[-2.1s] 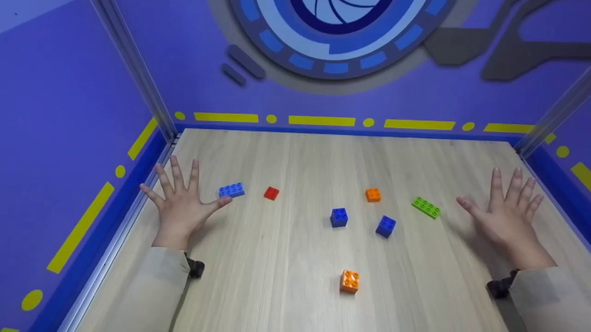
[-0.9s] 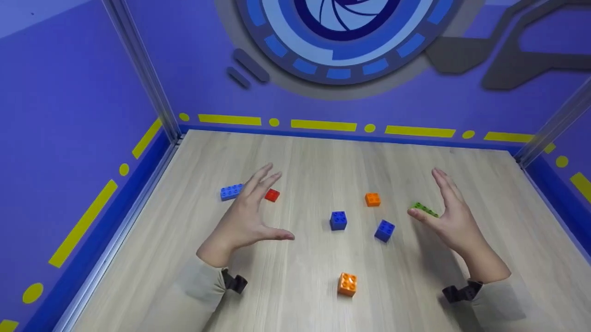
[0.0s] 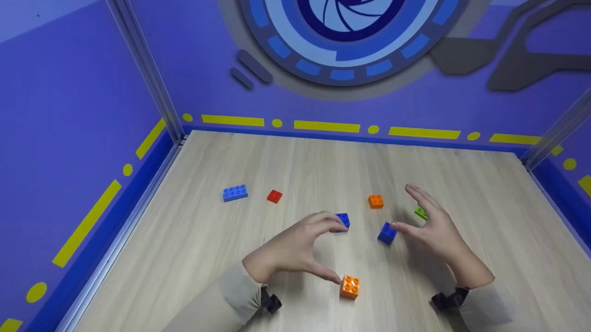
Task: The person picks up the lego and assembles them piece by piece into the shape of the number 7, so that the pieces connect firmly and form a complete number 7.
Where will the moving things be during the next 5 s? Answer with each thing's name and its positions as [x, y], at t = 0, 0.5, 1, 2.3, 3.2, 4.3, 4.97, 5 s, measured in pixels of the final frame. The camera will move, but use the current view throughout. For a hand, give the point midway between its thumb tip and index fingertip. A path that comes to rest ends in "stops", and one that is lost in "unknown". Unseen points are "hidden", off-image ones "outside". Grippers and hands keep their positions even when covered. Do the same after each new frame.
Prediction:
orange square lego brick: [350, 287] [350, 287] [350, 284] [343, 261] [343, 261] [344, 267] stops
dark blue square lego brick: [387, 233] [387, 233] [387, 233] [388, 225] [370, 217] [348, 251] stops
left hand: [348, 258] [356, 278] [353, 287] [349, 265] stops
right hand: [401, 208] [391, 223] [388, 235] [390, 226] [373, 217] [349, 252] stops

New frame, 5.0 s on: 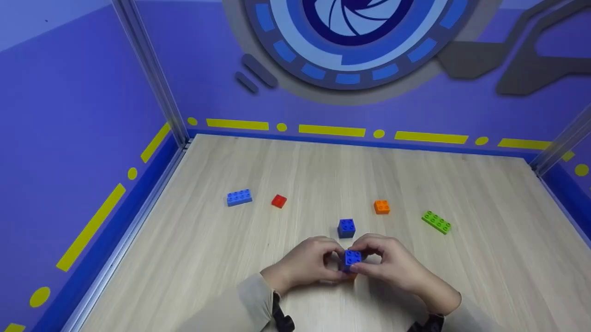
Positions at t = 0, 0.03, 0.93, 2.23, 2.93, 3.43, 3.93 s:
dark blue square lego brick: [345, 228] [345, 228] [345, 228] [346, 227] [352, 224] [360, 223] [357, 237]
right hand: [352, 263] [353, 263] [352, 266] [354, 224] [357, 226] [367, 225] [364, 239]

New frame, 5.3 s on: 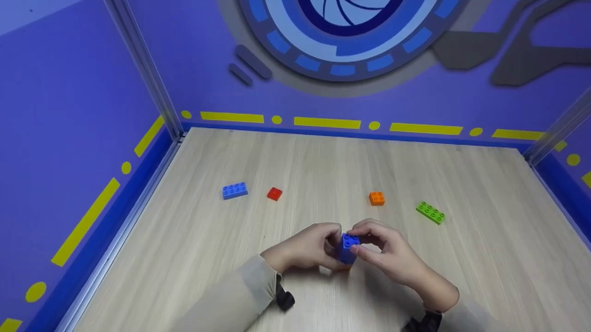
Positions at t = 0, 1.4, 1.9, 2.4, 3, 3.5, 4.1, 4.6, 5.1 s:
lime green lego plate: [430, 212] [430, 212] [430, 212] [430, 212] [430, 212] [431, 212] [433, 207] [427, 196] [404, 197]
left hand: [345, 262] [354, 250] [351, 250] stops
right hand: [353, 245] [354, 246] [356, 246] [410, 211] [443, 206] [439, 217] [439, 214] [434, 204] [413, 205]

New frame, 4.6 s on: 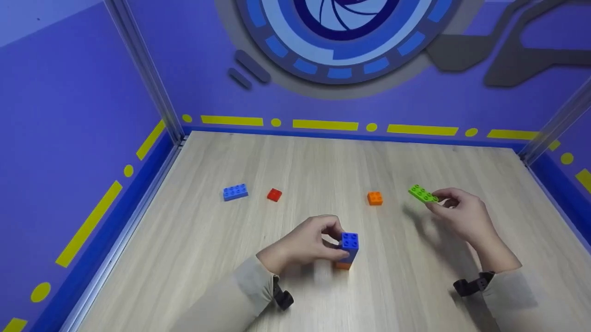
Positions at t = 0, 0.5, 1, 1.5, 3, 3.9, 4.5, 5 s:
lime green lego plate: [423, 195] [400, 195] [381, 204] [363, 217] [341, 237] stops
left hand: [347, 252] [347, 252] [347, 252] [347, 251] [346, 253] [310, 219] [278, 193] [279, 195]
right hand: [431, 203] [410, 204] [390, 213] [374, 224] [355, 243] stops

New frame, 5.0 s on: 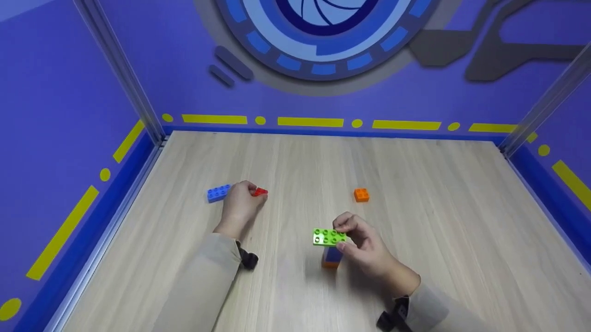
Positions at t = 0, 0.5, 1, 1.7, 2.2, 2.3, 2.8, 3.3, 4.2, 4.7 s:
small red lego piece: [260, 192] [260, 192] [264, 191] [275, 194] [284, 197] [286, 201] [293, 212] [300, 221] [304, 235] [305, 235]
left hand: [265, 195] [266, 197] [271, 196] [284, 200] [292, 203] [295, 206] [301, 219] [307, 229] [317, 242] [319, 243]

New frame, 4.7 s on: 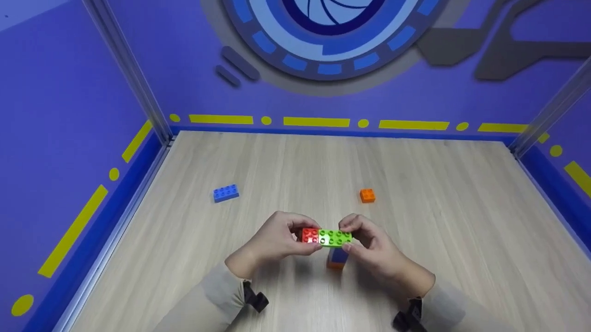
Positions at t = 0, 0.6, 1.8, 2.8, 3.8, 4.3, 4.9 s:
light blue long lego brick: [225, 193] [225, 193] [225, 193] [229, 191] [301, 182] [327, 201] [329, 213]
right hand: [345, 243] [336, 204] [249, 172] [241, 196] [314, 185] [346, 206] [348, 218]

